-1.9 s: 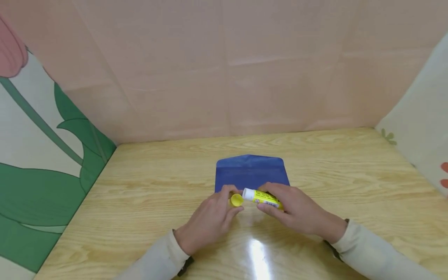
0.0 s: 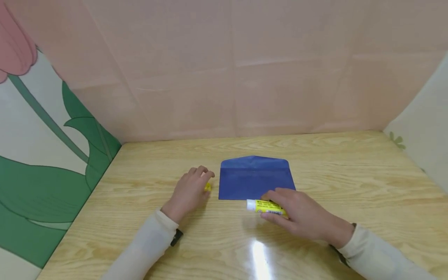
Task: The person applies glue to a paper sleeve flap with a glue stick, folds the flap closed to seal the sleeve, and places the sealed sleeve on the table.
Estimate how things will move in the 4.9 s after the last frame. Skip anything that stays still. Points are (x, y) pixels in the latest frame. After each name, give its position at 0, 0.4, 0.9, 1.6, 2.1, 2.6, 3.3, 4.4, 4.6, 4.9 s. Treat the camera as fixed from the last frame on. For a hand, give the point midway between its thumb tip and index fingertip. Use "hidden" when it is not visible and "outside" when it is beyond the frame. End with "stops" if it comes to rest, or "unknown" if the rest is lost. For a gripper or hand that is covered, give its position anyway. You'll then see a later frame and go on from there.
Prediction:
yellow glue stick: (267, 207) (266, 206) (266, 206) (263, 208) (260, 207) (256, 199) stops
left hand: (220, 185) (240, 194) (261, 207) (265, 211) (262, 209) (258, 202) (254, 197) (256, 200) stops
right hand: (270, 211) (270, 210) (270, 209) (267, 211) (268, 210) (270, 199) (275, 196) stops

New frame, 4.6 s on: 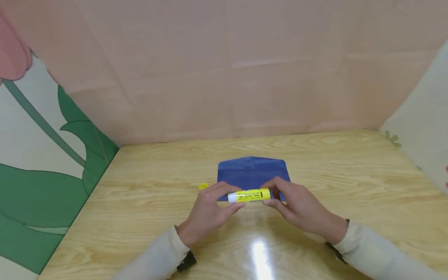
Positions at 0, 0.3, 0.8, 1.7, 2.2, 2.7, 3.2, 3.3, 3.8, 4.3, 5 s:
right hand: (272, 197) (273, 199) (274, 199) (281, 201) (278, 197) (275, 193) (271, 197) (271, 196) (271, 195) (273, 198) (278, 201)

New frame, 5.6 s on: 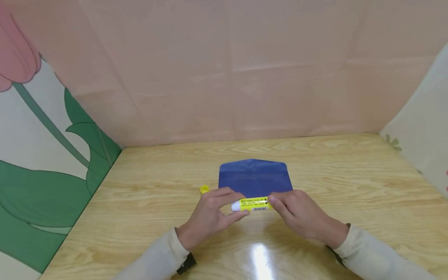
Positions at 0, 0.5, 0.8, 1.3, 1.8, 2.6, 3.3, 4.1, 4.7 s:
yellow glue stick: (253, 205) (251, 202) (249, 197) (247, 197) (248, 197) (249, 199) (250, 201) (250, 205) (253, 207)
left hand: (256, 208) (256, 206) (252, 203) (250, 200) (251, 201) (251, 203) (252, 206) (254, 208) (257, 212)
right hand: (282, 206) (282, 204) (274, 199) (271, 198) (270, 199) (272, 200) (275, 203) (278, 207) (276, 217)

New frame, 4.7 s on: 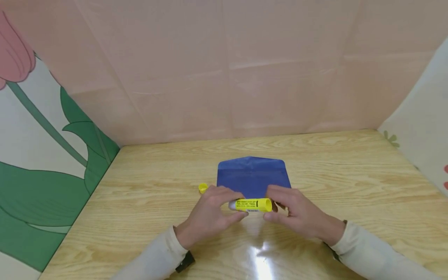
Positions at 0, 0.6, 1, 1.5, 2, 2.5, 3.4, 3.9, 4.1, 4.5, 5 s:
yellow glue stick: (251, 205) (262, 216) (263, 216) (264, 211) (265, 208) (266, 209) (245, 185) (225, 178) (220, 179) stops
blue paper envelope: (253, 179) (253, 179) (253, 179) (253, 179) (253, 179) (254, 189) (255, 200) stops
left hand: (255, 210) (266, 221) (268, 223) (253, 212) (241, 208) (241, 222) (239, 230) stops
right hand: (274, 215) (269, 223) (268, 224) (270, 216) (271, 212) (274, 214) (252, 188) (235, 181) (231, 182) stops

